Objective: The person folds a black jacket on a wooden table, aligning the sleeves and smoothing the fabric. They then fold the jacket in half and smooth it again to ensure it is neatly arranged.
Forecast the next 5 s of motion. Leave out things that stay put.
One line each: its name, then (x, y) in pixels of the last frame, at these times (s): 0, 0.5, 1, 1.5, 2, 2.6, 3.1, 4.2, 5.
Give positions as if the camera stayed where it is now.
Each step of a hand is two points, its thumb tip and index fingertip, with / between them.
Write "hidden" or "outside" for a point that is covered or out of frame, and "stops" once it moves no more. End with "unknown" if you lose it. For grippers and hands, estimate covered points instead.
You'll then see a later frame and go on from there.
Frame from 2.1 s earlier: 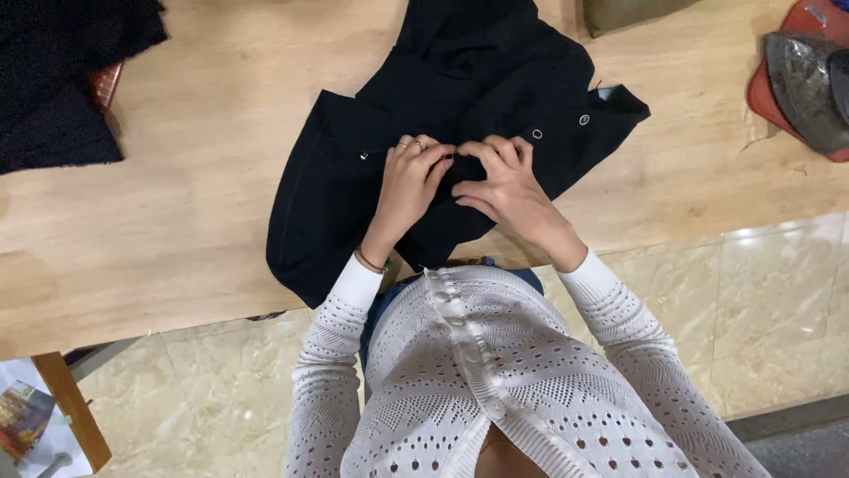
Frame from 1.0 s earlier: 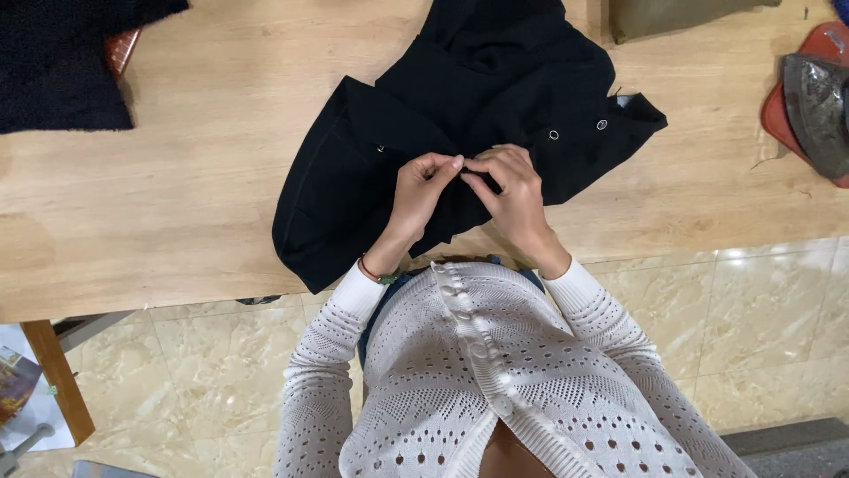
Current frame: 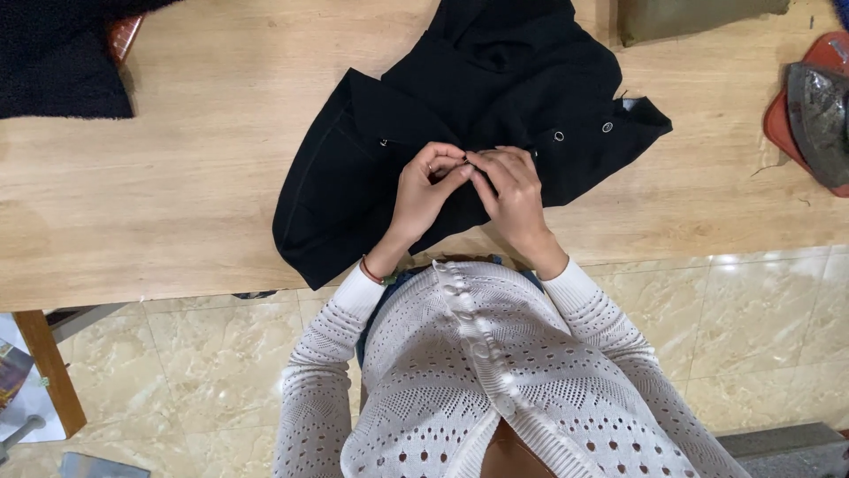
left hand: (471, 170)/(467, 155) (466, 163)/(468, 157) (461, 162)/(462, 163) (464, 177)/(468, 171) (466, 176)/(468, 166) (474, 171)/(471, 169) (470, 164)/(471, 172) (463, 168)/(465, 160) (463, 171)/(465, 164)
right hand: (468, 168)/(468, 154) (471, 170)/(473, 156) (473, 176)/(467, 165) (470, 180)/(468, 167) (475, 176)/(473, 166) (479, 167)/(473, 164) (484, 167)/(475, 167) (474, 200)/(474, 197) (478, 182)/(472, 178)

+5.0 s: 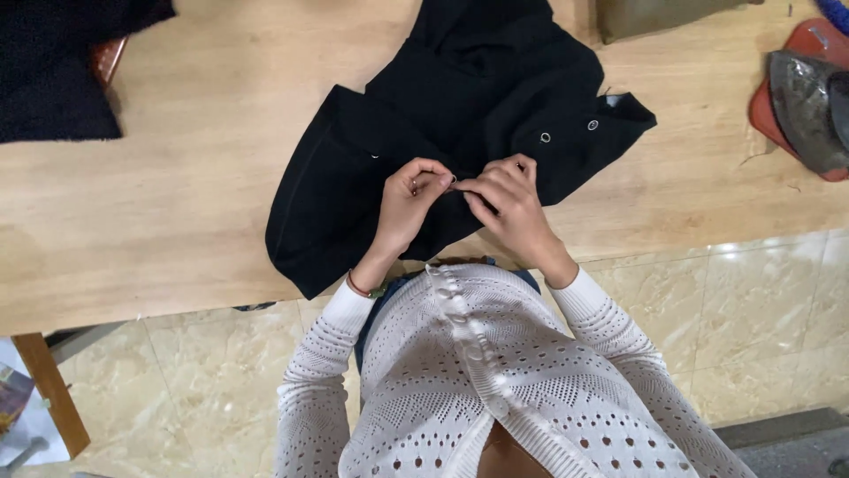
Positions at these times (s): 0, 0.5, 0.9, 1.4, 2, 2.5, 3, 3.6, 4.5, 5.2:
black jacket with snap buttons: (454, 130) (449, 133) (447, 133) (448, 133) (449, 134) (454, 131) (451, 136) (450, 137) (449, 140) (432, 145)
left hand: (449, 177)/(451, 169) (457, 182)/(457, 177) (455, 178)/(458, 177) (475, 199)/(462, 178) (457, 183)/(462, 181) (438, 204)/(441, 210) (440, 223)/(445, 221) (400, 164)/(381, 160) (432, 202)/(418, 167) (449, 192)/(432, 189)
right hand: (464, 187)/(457, 184) (464, 183)/(460, 183) (459, 187)/(460, 179) (461, 183)/(462, 175) (468, 184)/(467, 184) (472, 182)/(480, 187) (449, 215)/(444, 207) (428, 221)/(433, 218) (450, 206)/(438, 205) (449, 198)/(448, 199)

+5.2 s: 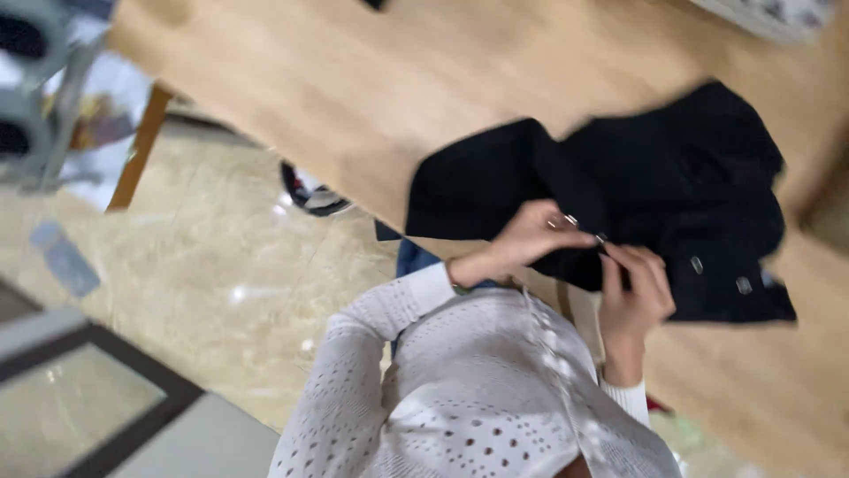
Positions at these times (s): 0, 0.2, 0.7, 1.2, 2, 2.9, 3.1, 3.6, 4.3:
left hand: (600, 244)/(583, 231) (595, 244)/(586, 225) (578, 238)/(574, 231) (582, 241)/(573, 231) (587, 266)/(588, 226) (586, 225)/(586, 223) (587, 222)/(588, 225) (588, 227)/(584, 228) (594, 243)/(586, 213)
right hand: (607, 249)/(605, 249) (604, 244)/(605, 246) (599, 246)/(607, 248) (607, 242)/(623, 225) (605, 241)/(611, 231) (596, 241)/(602, 231) (598, 241)/(603, 229) (598, 242)/(601, 236) (606, 243)/(605, 251)

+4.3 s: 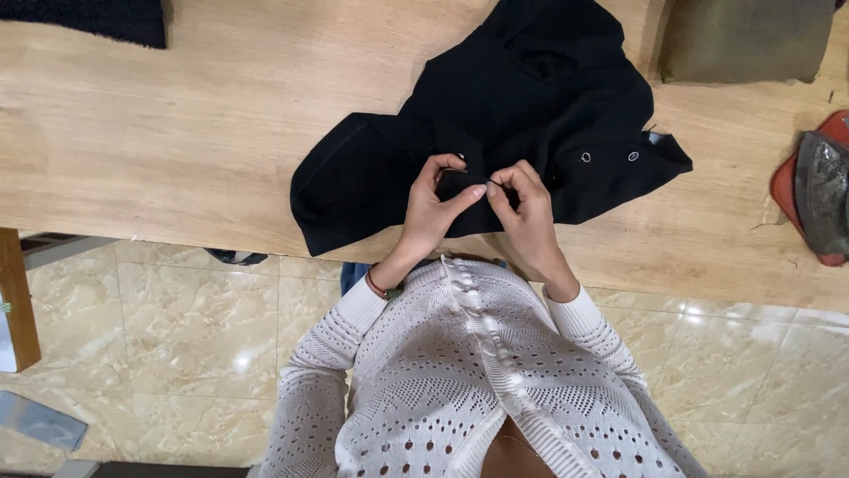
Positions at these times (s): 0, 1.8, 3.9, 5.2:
black jacket with snap buttons: (497, 139) (430, 94) (424, 94) (488, 166)
right hand: (490, 183)/(493, 190) outside unknown

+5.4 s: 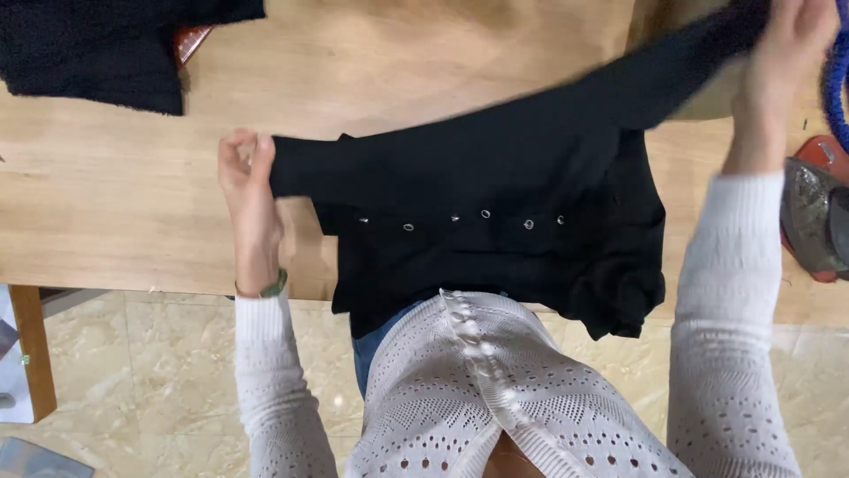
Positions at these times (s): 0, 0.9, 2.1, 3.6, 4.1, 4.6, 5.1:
black jacket with snap buttons: (491, 212) (461, 194) (456, 181) (452, 177) (495, 169) (467, 179) (483, 161)
left hand: (258, 136)/(245, 136) (378, 183)/(358, 145) (328, 190)/(291, 183) unknown

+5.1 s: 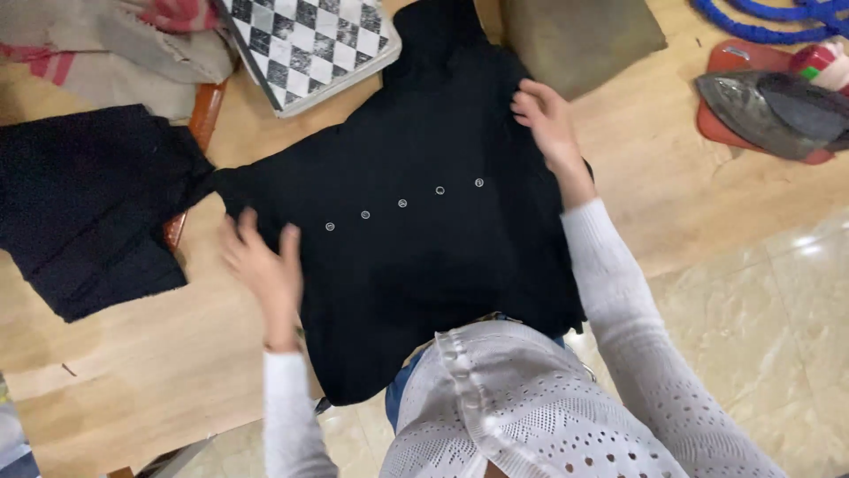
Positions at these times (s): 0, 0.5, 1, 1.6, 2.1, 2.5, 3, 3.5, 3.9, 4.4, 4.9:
black jacket with snap buttons: (418, 212) (417, 208) (412, 194) (403, 203) (406, 221) (430, 227) (420, 228) (419, 228) (420, 228) (417, 227) (414, 224)
left hand: (284, 227)/(240, 213) (357, 367)/(331, 371) (216, 303)/(173, 268) (270, 389)/(246, 365) (334, 251)/(296, 229) (341, 292)/(320, 282) (273, 276)/(266, 287) (303, 290)/(290, 292) (283, 280)/(259, 281) (252, 301)/(246, 303) (330, 339)/(323, 348)
right hand: (520, 95)/(523, 84) (561, 276)/(603, 242) (610, 135)/(608, 138) (613, 248)/(622, 221) (465, 182)/(460, 153) (510, 170)/(512, 144) (417, 161)/(410, 130) (356, 262)/(341, 250) (353, 269)/(330, 256) (339, 286)/(314, 267) (333, 275)/(308, 249)

